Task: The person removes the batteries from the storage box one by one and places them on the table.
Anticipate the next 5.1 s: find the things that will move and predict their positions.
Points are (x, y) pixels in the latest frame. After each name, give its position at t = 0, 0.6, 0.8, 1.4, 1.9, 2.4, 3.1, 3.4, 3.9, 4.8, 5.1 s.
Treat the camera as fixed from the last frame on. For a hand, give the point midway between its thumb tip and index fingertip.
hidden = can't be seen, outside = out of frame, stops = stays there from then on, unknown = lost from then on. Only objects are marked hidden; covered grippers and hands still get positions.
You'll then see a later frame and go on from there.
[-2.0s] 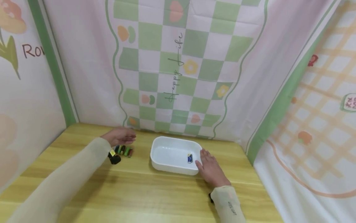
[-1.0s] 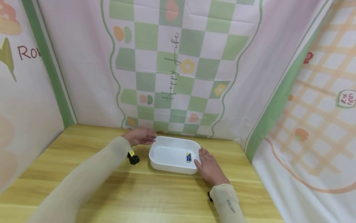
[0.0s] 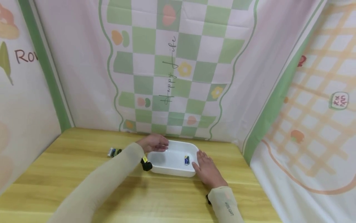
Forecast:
blue battery with yellow end: (186, 160) (186, 160) (186, 160) (186, 160) (186, 160) (186, 160) (187, 160) (186, 161) (185, 161) (176, 152) (173, 152)
left hand: (175, 143) (181, 146) (183, 148) (187, 151) (193, 154) (195, 156) (195, 158) (194, 159) (193, 158) (186, 151) (183, 150)

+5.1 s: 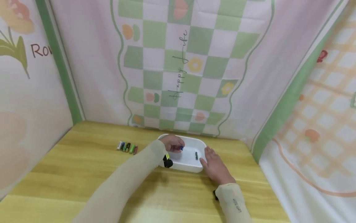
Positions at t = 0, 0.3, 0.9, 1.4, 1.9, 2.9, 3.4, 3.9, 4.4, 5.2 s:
blue battery with yellow end: (181, 148) (178, 146) (171, 145) (164, 143) (151, 141) (131, 140) (121, 140) (116, 143) stops
left hand: (191, 146) (188, 145) (181, 143) (174, 141) (161, 140) (140, 138) (130, 138) (126, 141) (125, 143) (123, 143)

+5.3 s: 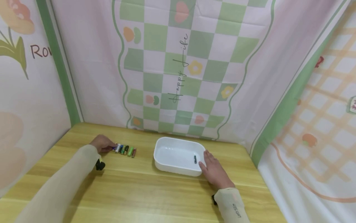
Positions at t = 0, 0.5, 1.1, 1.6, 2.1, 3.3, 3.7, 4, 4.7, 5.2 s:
left hand: (122, 146) (123, 145) (124, 140) (136, 134) (153, 133) (187, 147) (193, 151) (196, 153) (201, 155) (203, 157)

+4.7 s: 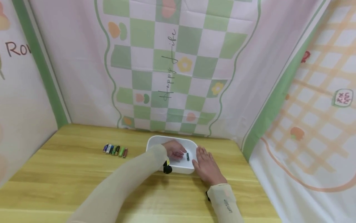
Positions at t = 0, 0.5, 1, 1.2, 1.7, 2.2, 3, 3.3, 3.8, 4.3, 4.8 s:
slim dark green battery: (187, 157) (187, 157) (191, 157) (192, 158) (191, 157) (186, 152) (177, 144) (171, 142) (162, 139) (151, 139) (135, 137)
left hand: (193, 153) (196, 154) (201, 156) (202, 157) (202, 156) (196, 151) (187, 143) (180, 141) (171, 137) (161, 137) (144, 135)

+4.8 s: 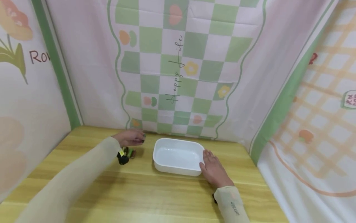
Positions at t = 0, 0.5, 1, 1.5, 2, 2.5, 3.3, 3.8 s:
slim dark green battery: (144, 139) (131, 139) (120, 141) (113, 143) (111, 146) stops
left hand: (152, 137) (139, 137) (128, 140) (121, 143) (119, 145) (120, 146) (118, 146) (112, 149)

